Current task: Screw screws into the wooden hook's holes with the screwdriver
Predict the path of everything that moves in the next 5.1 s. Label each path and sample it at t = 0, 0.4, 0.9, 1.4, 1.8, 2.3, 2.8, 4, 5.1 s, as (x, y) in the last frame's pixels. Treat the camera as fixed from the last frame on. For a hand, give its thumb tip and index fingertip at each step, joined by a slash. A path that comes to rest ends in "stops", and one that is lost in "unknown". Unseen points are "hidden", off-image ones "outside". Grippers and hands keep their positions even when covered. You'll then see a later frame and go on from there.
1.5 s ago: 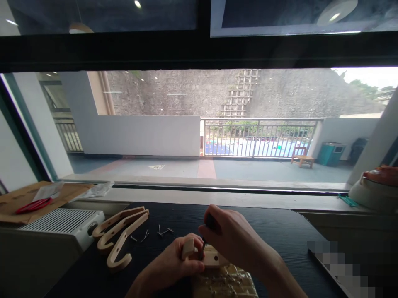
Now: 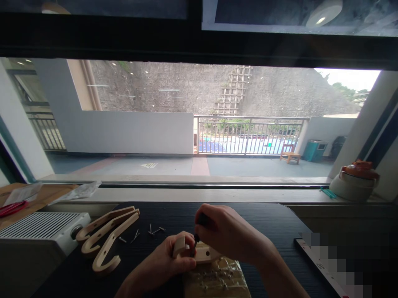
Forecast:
right hand: (201, 230)/(200, 228) (197, 224)/(198, 220) (198, 223)/(198, 219) (198, 220)/(200, 220) (200, 224)/(202, 222) (206, 220)/(204, 221) (204, 225)/(200, 221) (195, 227)/(194, 220) (197, 220)/(200, 220)

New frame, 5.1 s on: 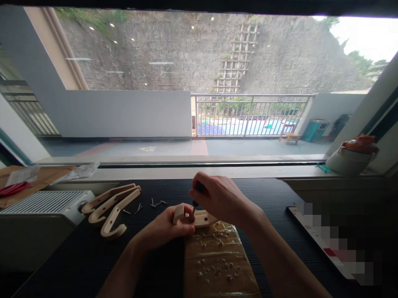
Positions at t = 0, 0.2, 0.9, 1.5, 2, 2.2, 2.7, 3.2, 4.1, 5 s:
black-handled screwdriver: (197, 196) (198, 196) (194, 199) (190, 201) (192, 200) (193, 199) (193, 199) (191, 200) (192, 200) (192, 196)
right hand: (194, 191)/(197, 191) (193, 192)/(199, 191) (191, 200)/(193, 198) (188, 202)/(189, 201) (192, 201)/(192, 197) (190, 201)/(195, 197) (190, 202)/(194, 196) (188, 202)/(192, 199) (189, 200)/(190, 198) (185, 193)/(186, 194)

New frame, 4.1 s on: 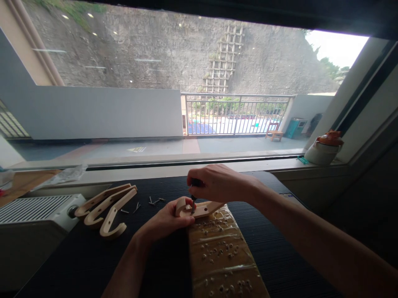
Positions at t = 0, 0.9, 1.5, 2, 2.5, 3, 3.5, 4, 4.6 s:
right hand: (192, 191)/(192, 189) (188, 185)/(188, 186) (191, 187)/(193, 189) (194, 186)/(189, 182) (194, 186)/(185, 177) (194, 184)/(190, 176) (194, 184)/(192, 179) (195, 184)/(192, 177) (196, 180)/(195, 180)

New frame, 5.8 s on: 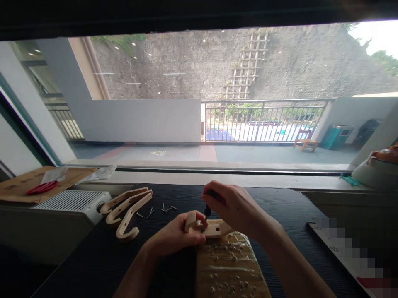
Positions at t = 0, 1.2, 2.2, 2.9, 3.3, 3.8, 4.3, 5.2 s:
right hand: (206, 198)/(206, 199) (203, 201)/(208, 200) (203, 204)/(207, 202) (205, 201)/(211, 200) (203, 210)/(202, 205) (201, 208)/(199, 198) (202, 210)/(195, 199) (204, 195)/(205, 195)

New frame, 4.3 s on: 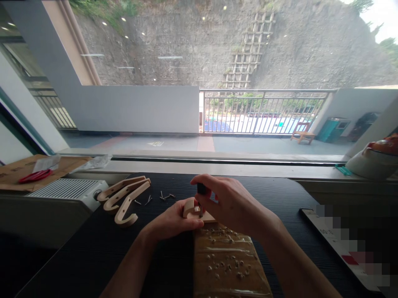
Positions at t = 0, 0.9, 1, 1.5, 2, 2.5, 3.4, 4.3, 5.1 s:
right hand: (201, 196)/(193, 186) (203, 181)/(204, 182) (204, 180)/(201, 178) (199, 186)/(194, 178) (201, 185)/(197, 176) (202, 187)/(197, 177) (201, 190)/(201, 188) (203, 188)/(200, 179) (203, 193)/(199, 186)

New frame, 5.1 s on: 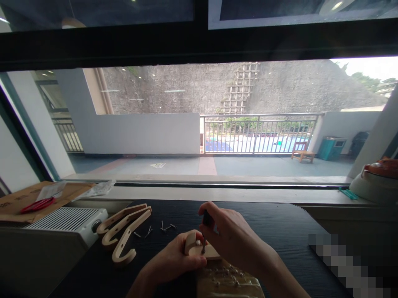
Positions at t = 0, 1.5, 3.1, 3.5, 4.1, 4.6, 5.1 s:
black-handled screwdriver: (206, 226) (205, 228) (204, 223) (205, 222) (208, 218) stops
right hand: (206, 226)/(201, 218) (203, 226)/(194, 217) (202, 220)/(196, 214) (206, 219)/(199, 215) (206, 214)/(203, 213) (204, 220)/(203, 217) (205, 219)/(209, 217)

